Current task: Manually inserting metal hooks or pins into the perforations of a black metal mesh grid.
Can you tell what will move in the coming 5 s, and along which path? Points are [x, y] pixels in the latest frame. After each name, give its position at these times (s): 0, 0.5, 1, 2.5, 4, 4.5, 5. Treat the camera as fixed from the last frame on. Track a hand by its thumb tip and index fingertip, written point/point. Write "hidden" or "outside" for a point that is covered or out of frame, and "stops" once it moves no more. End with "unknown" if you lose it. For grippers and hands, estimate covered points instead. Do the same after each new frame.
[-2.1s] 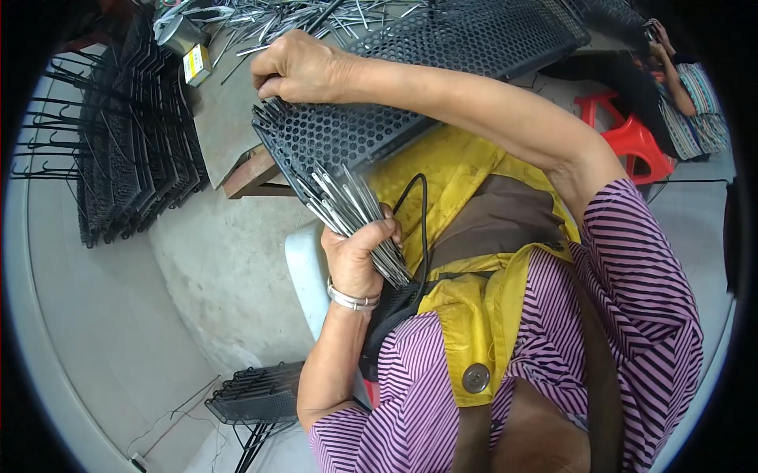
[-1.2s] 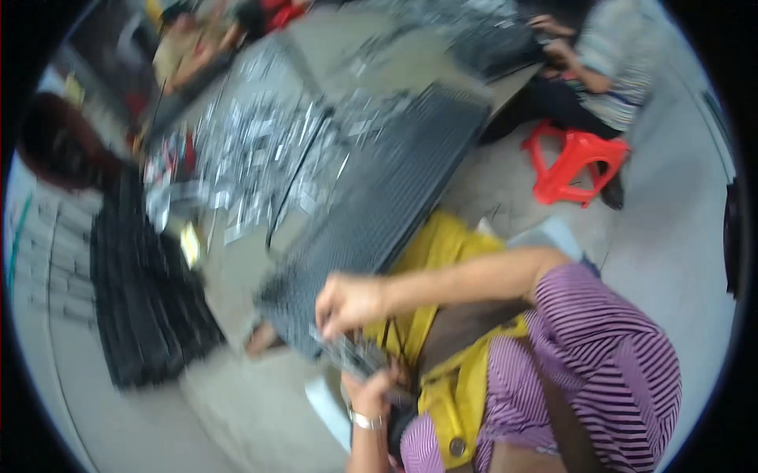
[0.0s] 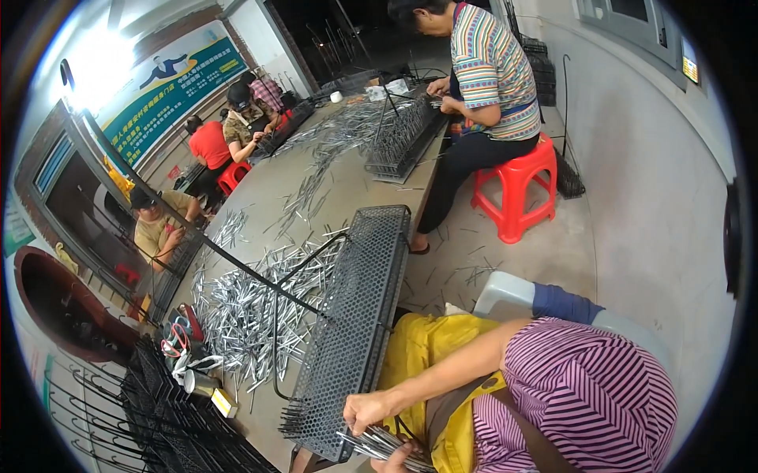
large bundle of metal pins: [385, 446] [377, 453] [349, 468] [367, 470] [362, 455] stops
small bunch of metal pins: hidden hidden hidden hidden hidden [383, 433] [314, 393]
left hand: [406, 447]/[400, 441] [394, 449]/[387, 441] [359, 460]/[367, 454] [382, 452]/[361, 453] [384, 444]/[372, 443] [386, 443]/[369, 440] [385, 446]/[377, 444]
right hand: [357, 436]/[357, 434] [342, 425]/[353, 429] [352, 438]/[373, 457] [361, 447]/[361, 470] [356, 442]/[347, 436] [369, 428]/[366, 426] [304, 369]/[301, 370]

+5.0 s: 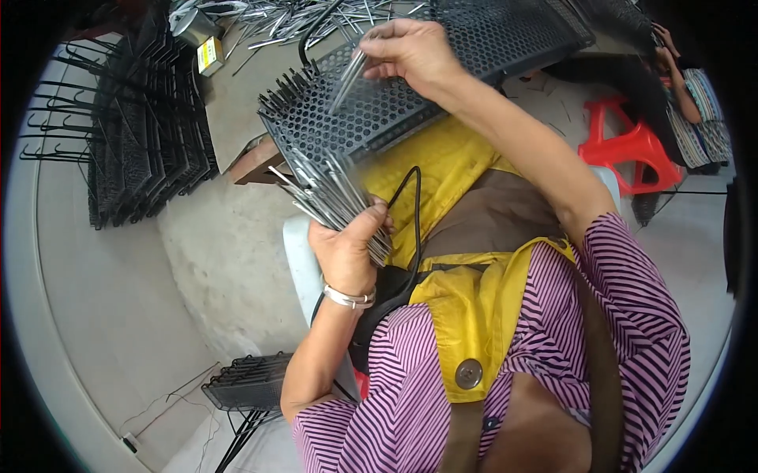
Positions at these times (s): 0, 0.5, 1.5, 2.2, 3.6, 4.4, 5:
large bundle of metal pins: [341, 207] [347, 208] [358, 209] [358, 211] [351, 209] [342, 210] [333, 207]
small bunch of metal pins: [349, 78] [322, 58] [320, 54] [317, 67] hidden hidden hidden
small bunch of metal pins: hidden hidden hidden hidden hidden [385, 204] [335, 98]
right hand: [366, 40]/[360, 41] [331, 31]/[329, 28] [316, 32]/[312, 32] [312, 53]/[307, 50] [358, 181]/[358, 167] [371, 192]/[369, 188] [343, 74]/[336, 65]

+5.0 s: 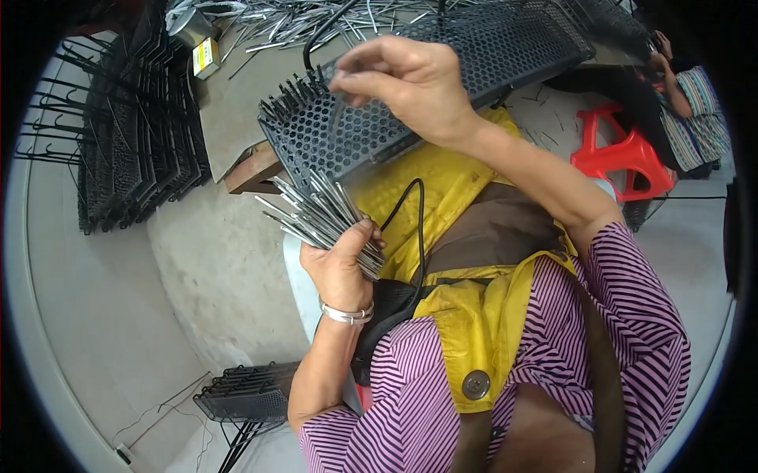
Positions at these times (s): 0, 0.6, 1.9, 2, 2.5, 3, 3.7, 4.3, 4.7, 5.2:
small bunch of metal pins: [338, 109] [291, 99] hidden hidden hidden hidden hidden hidden hidden hidden
small bunch of metal pins: hidden hidden hidden hidden [374, 200] [382, 204] [302, 84] hidden hidden hidden
left hand: [365, 225]/[355, 215] [377, 224]/[363, 212] [376, 223]/[356, 203] [374, 221]/[354, 200] [372, 220]/[361, 199] [371, 221]/[360, 199] [375, 222]/[364, 213] [373, 222]/[361, 215] [370, 223]/[361, 211] [383, 223]/[371, 204]
right hand: [347, 84]/[340, 74] [294, 95]/[284, 85] [334, 195]/[343, 175] [341, 211]/[347, 188] [360, 189]/[363, 188] [368, 185]/[369, 181] [293, 69]/[298, 62] [273, 86]/[283, 80] [284, 102]/[307, 89] [357, 181]/[355, 173]

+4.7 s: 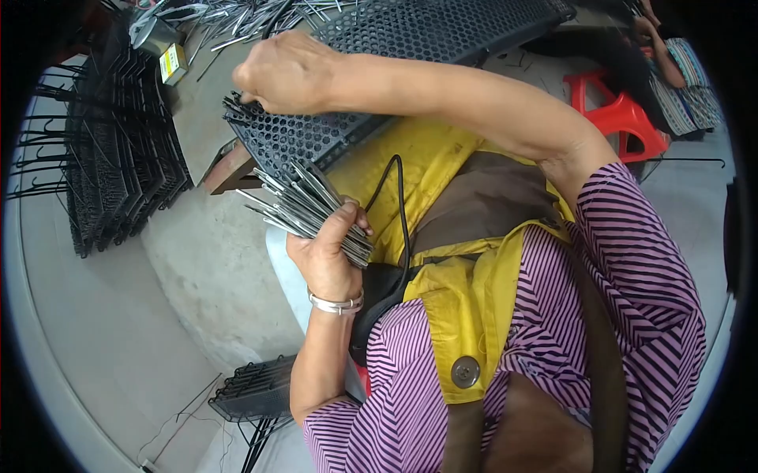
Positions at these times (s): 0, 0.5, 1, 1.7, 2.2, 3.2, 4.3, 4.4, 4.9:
large bundle of metal pins: [314, 209] [320, 211] [317, 213] [319, 213] [314, 213] [318, 212] [329, 217] [331, 212] [348, 175]
small bunch of metal pins: hidden [347, 183] [357, 162] [256, 63] [248, 74] hidden hidden hidden hidden
small bunch of metal pins: hidden hidden hidden hidden hidden hidden [358, 101] [326, 43] [292, 30]
left hand: [347, 209]/[337, 198] [359, 209]/[345, 190] [353, 211]/[342, 198] [356, 210]/[350, 203] [352, 212]/[346, 203] [353, 215]/[343, 205] [366, 215]/[354, 204] [369, 213]/[358, 205] [393, 175]/[382, 171]
right hand: [245, 99]/[267, 81] [327, 168]/[325, 160] [345, 143]/[349, 143] [249, 61]/[253, 53] [249, 77]/[245, 69] [239, 100]/[246, 82] [368, 49]/[357, 50] [353, 3]/[347, 5] [295, 4]/[297, 1]

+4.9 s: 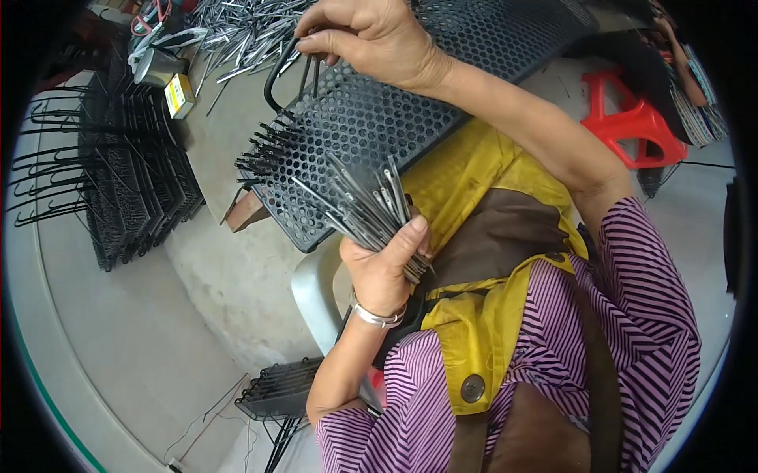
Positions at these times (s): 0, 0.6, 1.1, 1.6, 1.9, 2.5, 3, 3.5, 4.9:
small bunch of metal pins: [310, 69] [292, 103] hidden hidden hidden hidden hidden hidden hidden
small bunch of metal pins: hidden hidden hidden hidden [369, 159] [323, 66] [303, 84] [298, 93] [300, 105]
left hand: [422, 221]/[412, 216] [433, 230]/[424, 227] [419, 230]/[405, 218] [411, 225]/[399, 213] [416, 226]/[405, 214] [416, 226]/[405, 214] [417, 226]/[408, 216] [416, 224]/[408, 217] [415, 228]/[403, 211]
right hand: [310, 39]/[312, 33] [278, 99]/[287, 87] [278, 111]/[281, 100] [325, 176]/[337, 162] [350, 131]/[357, 137] [322, 24]/[324, 30] [291, 76]/[294, 65] [299, 74]/[300, 65] [287, 95]/[285, 85]

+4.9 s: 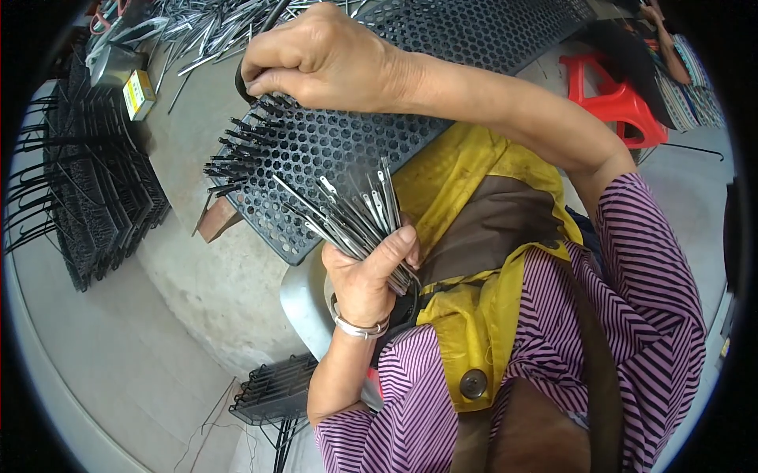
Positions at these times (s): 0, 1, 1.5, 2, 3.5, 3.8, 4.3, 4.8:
large bundle of metal pins: [361, 228] [354, 237] [352, 235] [352, 238] [359, 243] [375, 274] [359, 278] [312, 254]
small bunch of metal pins: hidden [391, 179] [393, 174] [322, 56] hidden hidden hidden hidden
single metal pin: hidden hidden hidden hidden [360, 185] [374, 145] [270, 99] hidden
left hand: [411, 233]/[397, 215] [397, 229]/[390, 209] [393, 224]/[382, 207] [391, 226]/[379, 219] [395, 230]/[389, 220] [407, 268]/[409, 256] [388, 273]/[390, 260] [333, 234]/[333, 225]
right hand: [256, 88]/[254, 77] [374, 165]/[371, 159] [384, 156]/[379, 149] [328, 25]/[327, 25] [337, 166]/[339, 157] [360, 103]/[355, 104] [263, 74]/[256, 65] [266, 121]/[263, 110]

